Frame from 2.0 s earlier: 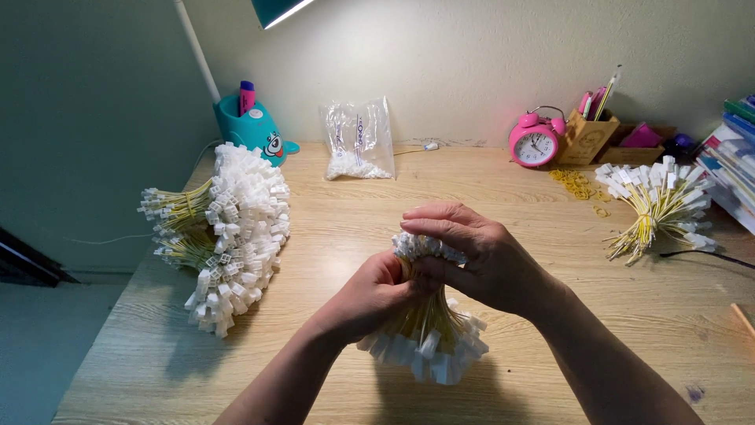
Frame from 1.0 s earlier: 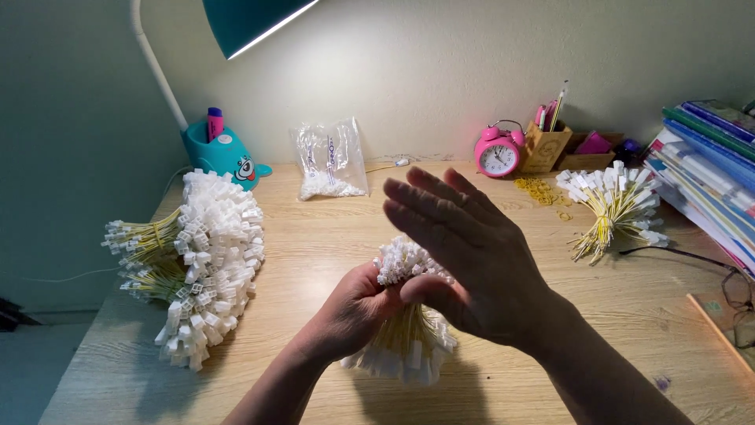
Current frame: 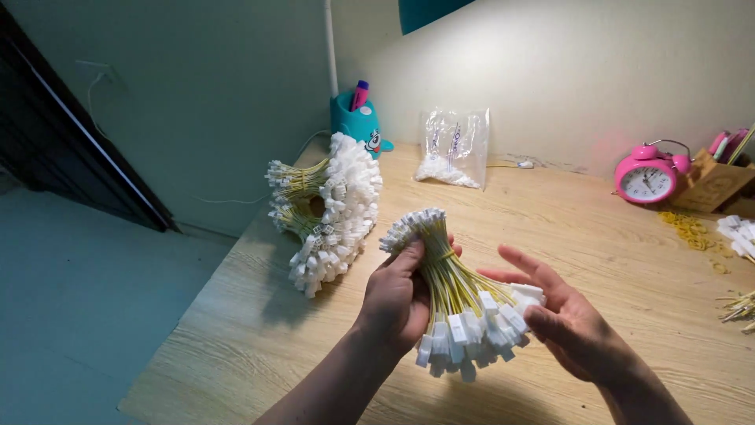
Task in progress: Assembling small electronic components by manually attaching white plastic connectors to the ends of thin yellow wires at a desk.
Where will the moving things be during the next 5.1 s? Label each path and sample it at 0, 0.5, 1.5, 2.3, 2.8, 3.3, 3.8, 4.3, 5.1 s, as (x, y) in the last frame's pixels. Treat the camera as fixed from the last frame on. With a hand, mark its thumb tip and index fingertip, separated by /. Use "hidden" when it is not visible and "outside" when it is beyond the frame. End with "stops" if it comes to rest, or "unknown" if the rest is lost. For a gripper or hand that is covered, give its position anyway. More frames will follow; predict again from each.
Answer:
yellow wire bundle with white connectors on both ends: (458, 295) (228, 288) (322, 266) (305, 274) (344, 249) stops
yellow wire bundle with bare metal tips: (741, 266) (741, 266) (741, 266) (741, 266) (741, 266) (741, 266) outside outside (564, 273)
left hand: (420, 239)/(444, 234) (187, 252)/(219, 238) (268, 263)/(283, 263) (282, 285)/(274, 255) (278, 235)/(285, 227) unknown
right hand: (530, 311)/(500, 252) (478, 314)/(452, 280) (472, 336)/(459, 315) (351, 299)/(391, 242) (404, 326)/(415, 273) outside outside outside (553, 238)/(573, 239)

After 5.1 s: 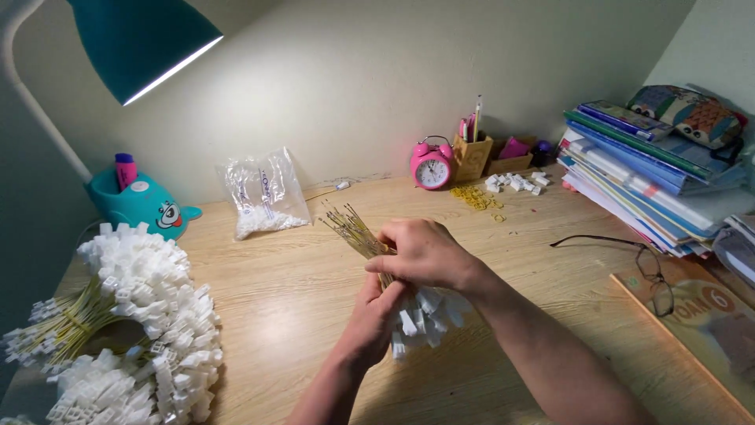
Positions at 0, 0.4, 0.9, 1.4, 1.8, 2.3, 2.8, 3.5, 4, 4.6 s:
yellow wire bundle with bare metal tips: (399, 281) (389, 277) (399, 279) (398, 281) (405, 283) (423, 276) (446, 263) (393, 318) stops
yellow rubber band: (380, 251) (366, 264) (374, 271) (367, 276) (358, 271) (334, 272) (281, 269) (382, 261) (402, 253) (474, 198)
left hand: (409, 276)/(406, 260) (378, 275)/(393, 278) (386, 285)/(391, 296) (369, 281)/(367, 281) (365, 279)/(364, 287) (320, 252)/(322, 261) (268, 245)/(270, 255) (377, 258)/(374, 263) (388, 253)/(389, 258) (253, 187)/(251, 161)
right hand: (368, 264)/(386, 256) (367, 306)/(380, 251) (376, 285)/(379, 267) (373, 280)/(378, 272) (385, 280)/(386, 274) (409, 283)/(407, 272) (420, 272)/(421, 263) (384, 270)/(379, 254) (414, 239)/(413, 243) (472, 200)/(480, 186)

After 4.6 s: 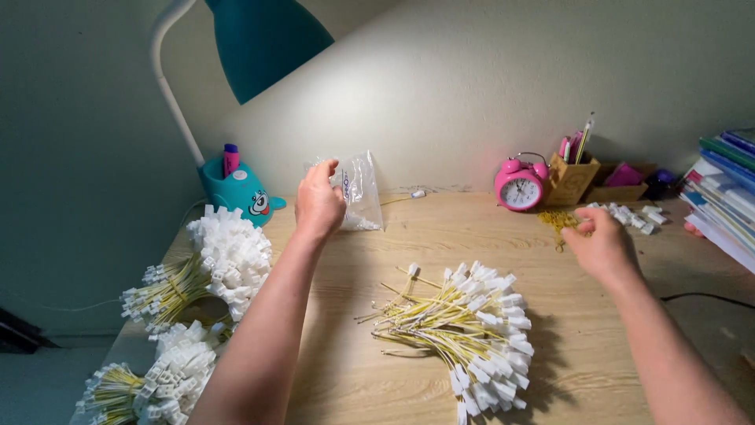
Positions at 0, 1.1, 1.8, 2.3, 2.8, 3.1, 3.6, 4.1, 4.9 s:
clear plastic bag of connectors: (354, 195) (353, 199) (374, 208) (408, 214) (419, 244) (418, 241) (416, 238) (425, 235) (444, 229)
left hand: (336, 190)/(338, 165) (342, 194)/(334, 190) (360, 203)/(356, 203) (388, 218)/(387, 221) (340, 228)/(362, 229) (341, 232)/(374, 230) (337, 234)/(372, 229) stops
right hand: (565, 233)/(576, 218) (411, 309)/(435, 299) (428, 300)/(427, 300) (423, 228)/(421, 220) (444, 241)/(448, 237) (449, 233)/(448, 228) (448, 225)/(443, 217) (456, 220)/(451, 213) (472, 218)/(468, 214)

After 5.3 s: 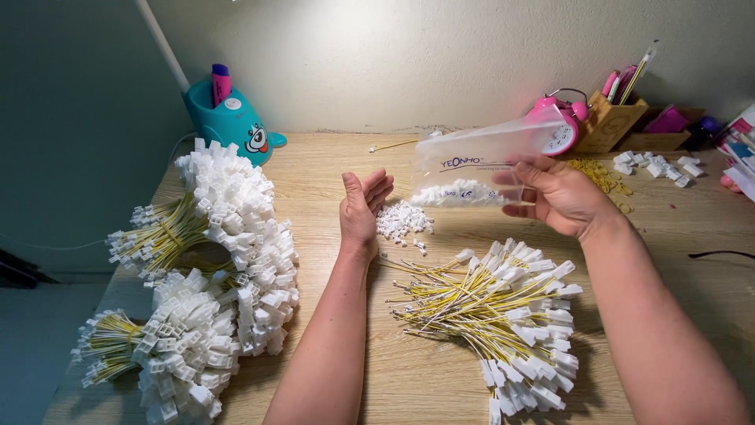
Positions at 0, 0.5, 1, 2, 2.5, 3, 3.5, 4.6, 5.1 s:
clear plastic bag of connectors: (478, 168) (482, 143) (443, 114) (362, 125) stops
single yellow and white wire lead with plug: hidden hidden hidden (466, 264) (465, 227) (468, 234) (467, 232) (466, 224) (456, 232)
left hand: (344, 175)/(384, 170) (405, 165)/(402, 145) (427, 117)/(427, 99) (454, 225)/(462, 222) (530, 323)/(517, 286) (528, 351)/(495, 282) (531, 407)/(492, 323) (431, 213)/(437, 212) (423, 225)/(425, 219)
right hand: (517, 164)/(507, 158) (522, 161)/(513, 149) (520, 172)/(502, 166) (467, 259)/(471, 259) (489, 235)/(488, 239) (495, 235)/(492, 235) (493, 232)/(491, 237) (497, 223)/(492, 234) (480, 234)/(472, 234)

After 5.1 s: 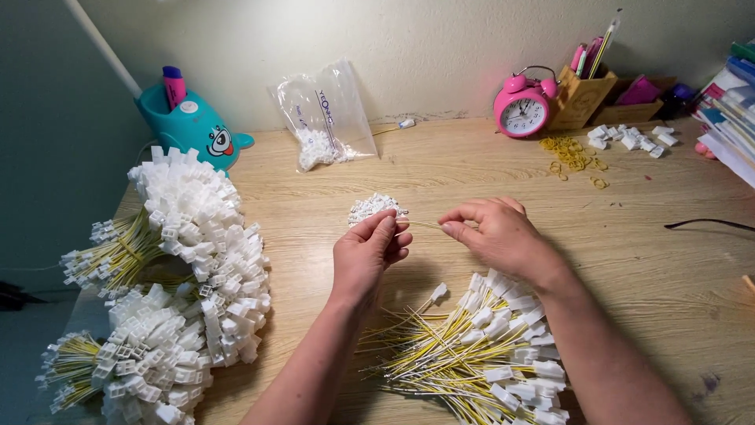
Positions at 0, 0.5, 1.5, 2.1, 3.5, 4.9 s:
single yellow and white wire lead with plug: (425, 223) (425, 216) (413, 228) (424, 228) (428, 225) (435, 236)
tiny white connector: hidden hidden hidden hidden (406, 232) (417, 244)
left hand: (390, 218)/(394, 212) (369, 214)/(372, 209) (398, 226)/(399, 217) (366, 207)/(362, 196) (404, 233)/(402, 221) (417, 246)/(413, 220)
right hand: (448, 223)/(441, 224) (466, 213)/(458, 207) (416, 229)/(418, 230) (434, 232)/(435, 234) (435, 229)/(433, 229) (443, 238)/(444, 242)

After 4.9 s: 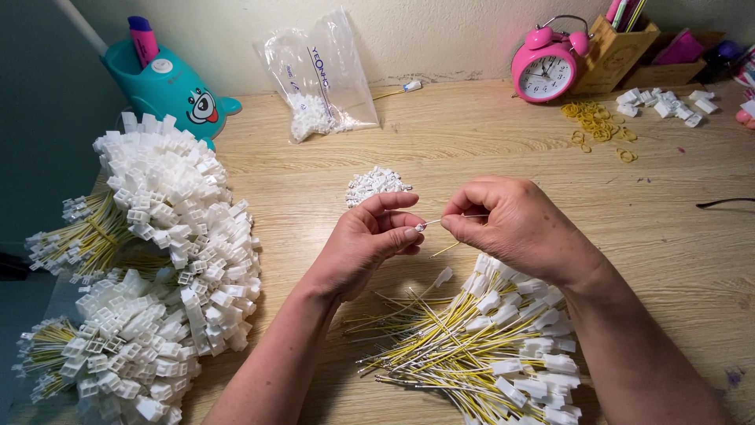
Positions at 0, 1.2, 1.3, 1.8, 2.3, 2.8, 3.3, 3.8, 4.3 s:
single yellow and white wire lead with plug: (440, 221) (430, 215) (435, 219) (431, 214) stops
tiny white connector: (420, 227) (414, 218) stops
left hand: (420, 230)/(416, 199) (407, 218)/(406, 193) (403, 218)/(402, 194) (401, 215)/(399, 195) (404, 219)/(401, 196) stops
right hand: (449, 223)/(450, 228) (429, 219)/(427, 216) (430, 225)/(429, 223) (430, 220)/(434, 223) (434, 215)/(439, 218) stops

